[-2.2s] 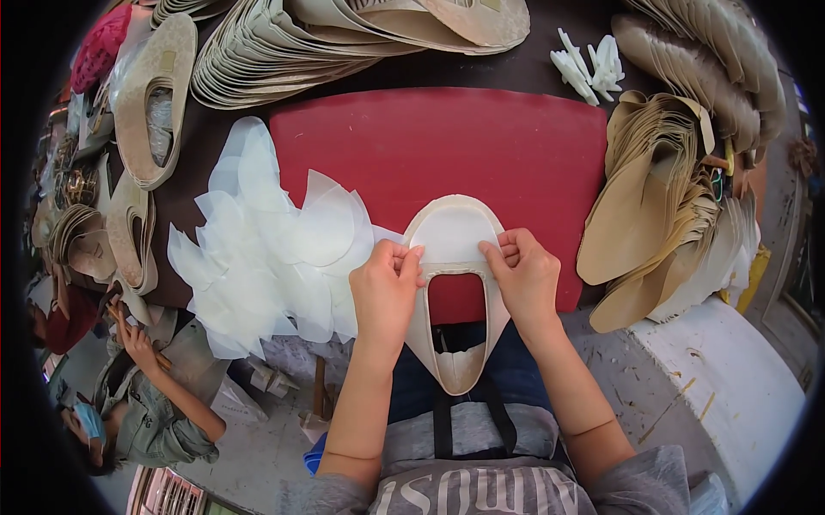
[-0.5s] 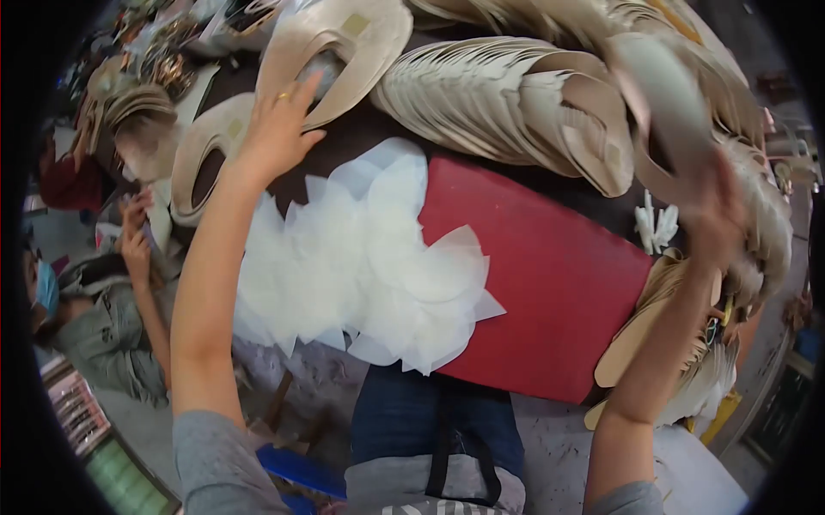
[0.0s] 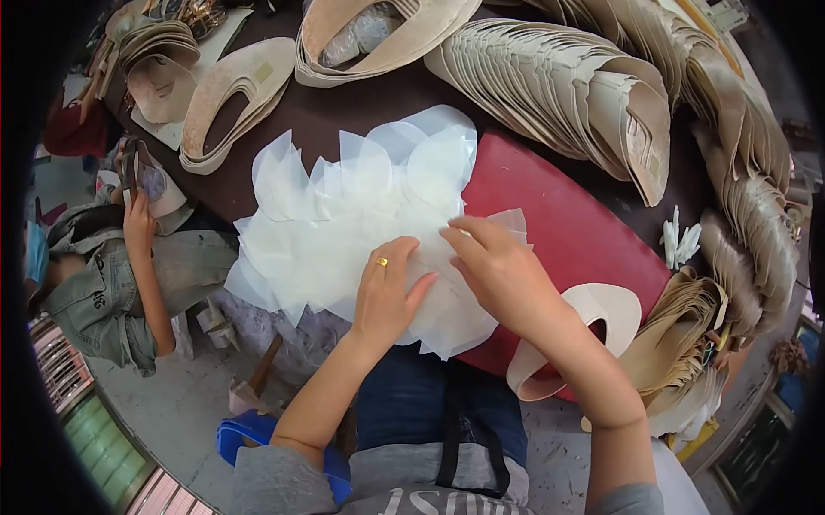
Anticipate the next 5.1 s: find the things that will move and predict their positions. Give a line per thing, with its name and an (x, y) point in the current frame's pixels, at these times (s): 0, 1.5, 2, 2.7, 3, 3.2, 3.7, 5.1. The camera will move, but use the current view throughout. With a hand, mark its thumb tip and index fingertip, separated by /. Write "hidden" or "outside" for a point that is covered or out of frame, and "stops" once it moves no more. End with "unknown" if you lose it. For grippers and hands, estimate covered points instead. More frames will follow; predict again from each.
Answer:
beige shoe upper: (586, 315) (586, 315) (586, 315) (582, 322) (578, 322) (578, 325) (600, 338) (391, 6)
beige shoe upper: (632, 122) (632, 122) (632, 122) (632, 122) (632, 122) (632, 122) (632, 122) (753, 211)
translucent white toe piece: hidden (694, 303) (594, 306) (583, 299) (582, 298) (581, 302) (609, 300) hidden
left hand: (426, 277)/(420, 244) (509, 262)/(515, 235) (576, 328)/(572, 315) (560, 299)/(550, 301) (555, 300)/(545, 300) (552, 302)/(543, 299) (517, 405)/(530, 381) (415, 271)/(418, 241)
right hand: (461, 265)/(453, 237) (707, 318)/(710, 308) (611, 328)/(607, 321) (598, 317)/(593, 319) (598, 316)/(595, 320) (607, 319)/(609, 322) (638, 328)/(635, 324) (798, 255)/(798, 236)

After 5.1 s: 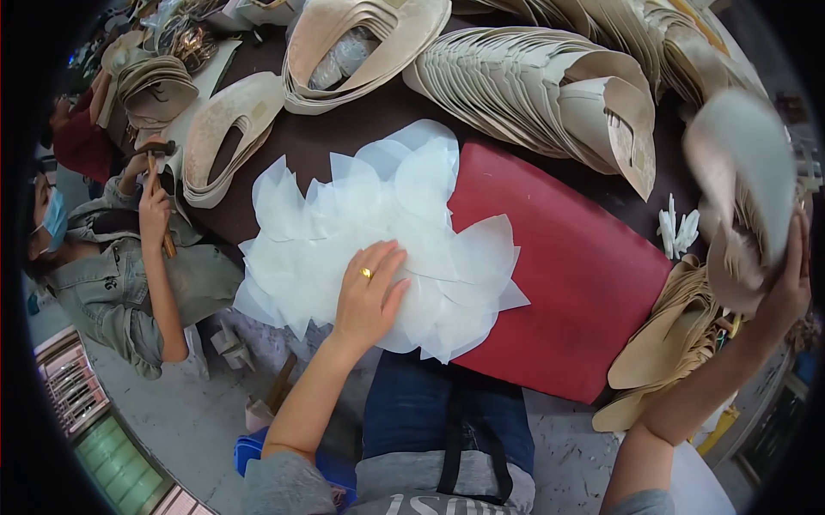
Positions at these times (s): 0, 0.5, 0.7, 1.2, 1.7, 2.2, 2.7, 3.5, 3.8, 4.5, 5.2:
beige shoe upper: (745, 193) (558, 315) (558, 315) (558, 315) (558, 315) (558, 315) (609, 287) (564, 316) (565, 314) (568, 318) (568, 339)
translucent white toe piece: hidden hidden (376, 162) (377, 158) (385, 170) (443, 212) (703, 294) (591, 289) (589, 287) (586, 292) (585, 306)
left hand: (403, 281)/(404, 253) (387, 212)/(374, 187) (384, 222)/(369, 197) (391, 226)/(381, 195) (387, 222)/(384, 192) (383, 225)/(391, 196) (615, 302)/(629, 293) (573, 291)/(560, 301) (571, 292)/(557, 303) (566, 299)/(549, 305) (555, 318)/(554, 315)
right hand: (794, 231)/(793, 211) (415, 159)/(398, 149) (411, 167)/(395, 160) (406, 162)/(403, 158) (442, 189)/(445, 184) (468, 217)/(470, 215) (702, 306)/(700, 292) (612, 299)/(605, 306) (611, 297)/(605, 306) (612, 305)/(618, 313) (614, 318)/(605, 322)

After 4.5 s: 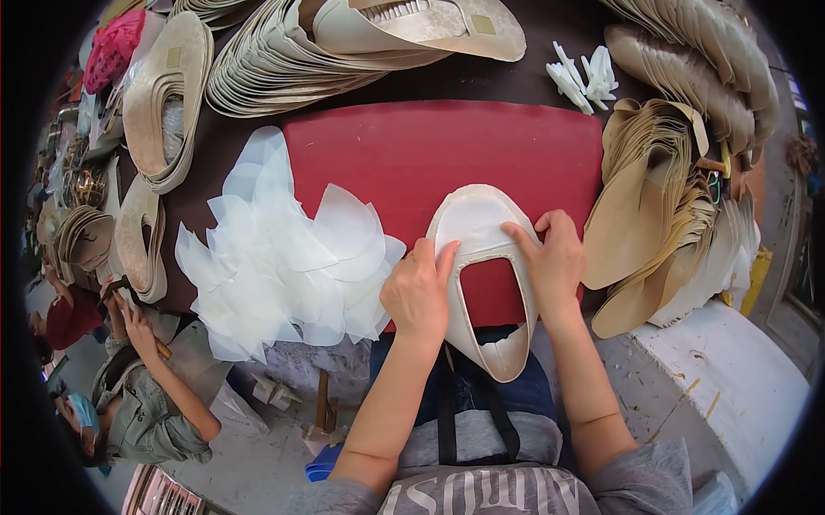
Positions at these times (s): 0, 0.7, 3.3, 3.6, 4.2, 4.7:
beige shoe upper: (483, 257) (473, 290) (170, 81) stops
translucent white toe piece: (476, 224) (456, 251) hidden hidden hidden hidden
translucent white toe piece: hidden hidden (244, 277) (243, 252) (630, 85) (489, 223)
left hand: (448, 245)/(427, 262) (411, 285)/(431, 274) (270, 276)/(241, 236) (262, 269)/(253, 249) (276, 246)/(264, 210) (456, 254)/(465, 244)
right hand: (524, 224)/(541, 228) (504, 251)/(500, 257) (261, 265)/(243, 262) (267, 239)/(249, 232) (658, 137)/(665, 111) (530, 223)/(529, 207)

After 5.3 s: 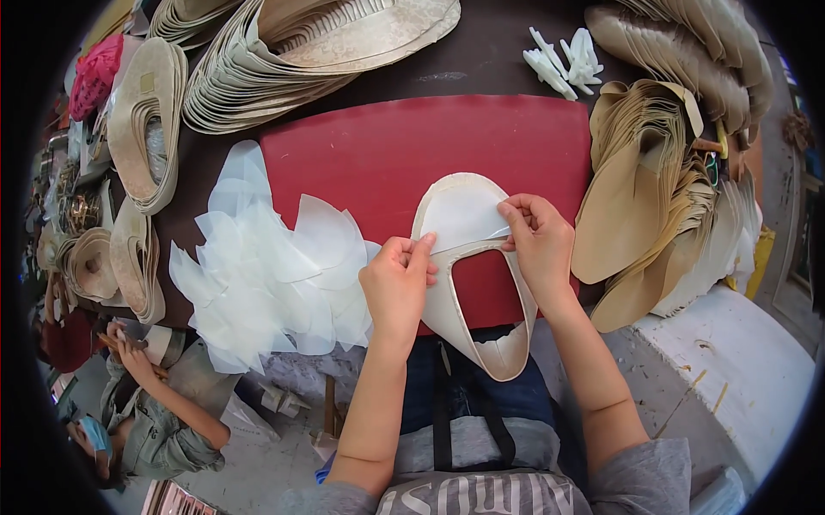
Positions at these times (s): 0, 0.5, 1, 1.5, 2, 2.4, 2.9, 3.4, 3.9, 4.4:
beige shoe upper: (473, 251) (477, 256) (488, 292) (85, 307) (131, 143) (137, 115) stops
beige shoe upper: (361, 26) (361, 26) (361, 26) (361, 26) (337, 26) (390, 258) (359, 320) (359, 320) (459, 269) (454, 269)
translucent white toe piece: (464, 216) (466, 218) (493, 237) (76, 179) hidden hidden hidden hidden hidden hidden
translucent white toe piece: hidden hidden hidden hidden hidden hidden hidden (644, 116) (515, 176) (450, 235)
left hand: (428, 239)/(426, 258) (432, 249)/(409, 258) (432, 281)/(419, 256) (125, 356)/(107, 330) (170, 193)/(156, 192) (257, 314)/(231, 291) (261, 318)/(241, 292) (345, 264)/(345, 228) (459, 316)/(460, 279) (409, 261)/(407, 267)
right hand: (505, 211)/(505, 210) (510, 211)/(521, 213) (547, 227)/(547, 232) (485, 139)/(421, 162) (348, 59)/(334, 42) (341, 206)/(325, 184) (248, 261)/(242, 258) (649, 183)/(645, 178) (538, 215)/(526, 207) (488, 235)/(492, 236)

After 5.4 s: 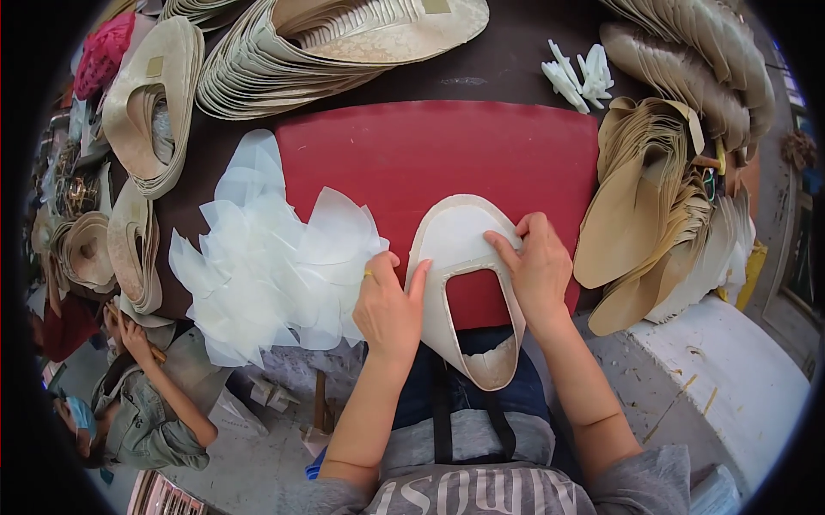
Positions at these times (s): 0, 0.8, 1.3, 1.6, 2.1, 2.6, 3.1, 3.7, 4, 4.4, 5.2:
beige shoe upper: (467, 268) (418, 288) (429, 279) (145, 305) (140, 105) (144, 80) stops
beige shoe upper: (384, 26) (384, 26) (384, 26) (384, 26) (368, 11) (400, 257) (380, 248) (479, 227) (483, 268) stops
translucent white toe piece: (464, 233) (422, 238) (437, 227) (160, 201) hidden hidden hidden hidden hidden hidden hidden
translucent white toe piece: hidden hidden hidden hidden hidden hidden (296, 250) (584, 136) (514, 217) (486, 234) (488, 234)
left hand: (409, 267)/(396, 270) (377, 292)/(385, 271) (386, 305)/(407, 280) (197, 377)/(168, 328) (173, 167)/(145, 150) (276, 307)/(257, 286) (300, 314)/(283, 299) (506, 230)/(515, 198) (468, 288)/(467, 257) (441, 253)/(437, 254) (442, 252)/(437, 254)
right hand: (505, 231)/(522, 232) (485, 247)/(472, 249) (510, 240)/(498, 234) (545, 178)/(508, 172) (380, 38)/(380, 41) (342, 236)/(314, 216) (299, 281)/(282, 273) (639, 188)/(633, 170) (562, 248)/(564, 231) (523, 258)/(529, 242) (519, 258)/(530, 237)

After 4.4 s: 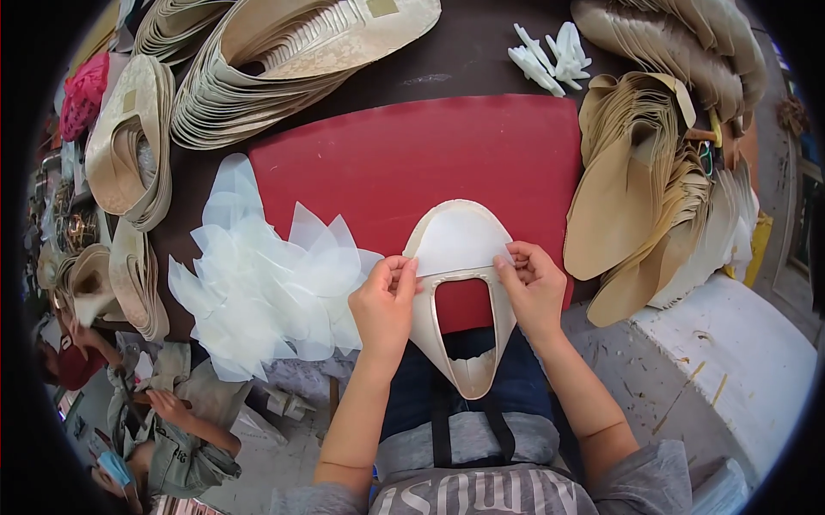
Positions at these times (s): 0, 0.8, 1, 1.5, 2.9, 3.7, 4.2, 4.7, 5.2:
beige shoe upper: (460, 277) (464, 278) (465, 279) (444, 317) (134, 111) stops
beige shoe upper: (333, 28) (333, 28) (333, 28) (333, 28) (333, 28) (333, 28) (333, 28) (462, 266) (461, 267)
translucent white toe piece: (460, 242) (462, 242) (463, 242) (444, 268) hidden hidden hidden hidden hidden
translucent white toe piece: hidden hidden hidden hidden hidden (524, 205) (475, 241) (456, 228) (454, 231)
left hand: (415, 266)/(411, 267) (415, 264)/(412, 267) (409, 266)/(403, 270) (388, 301)/(400, 296) (293, 332)/(266, 311) (380, 255)/(381, 219) (438, 282)/(431, 267) (421, 249)/(417, 263) (422, 262)/(401, 266)
right hand: (503, 263)/(508, 247) (498, 264)/(507, 241) (503, 262)/(512, 243) (497, 281)/(498, 262) (294, 309)/(278, 300) (566, 188)/(566, 151) (510, 247)/(509, 230) (500, 243)/(500, 242) (511, 245)/(518, 239)

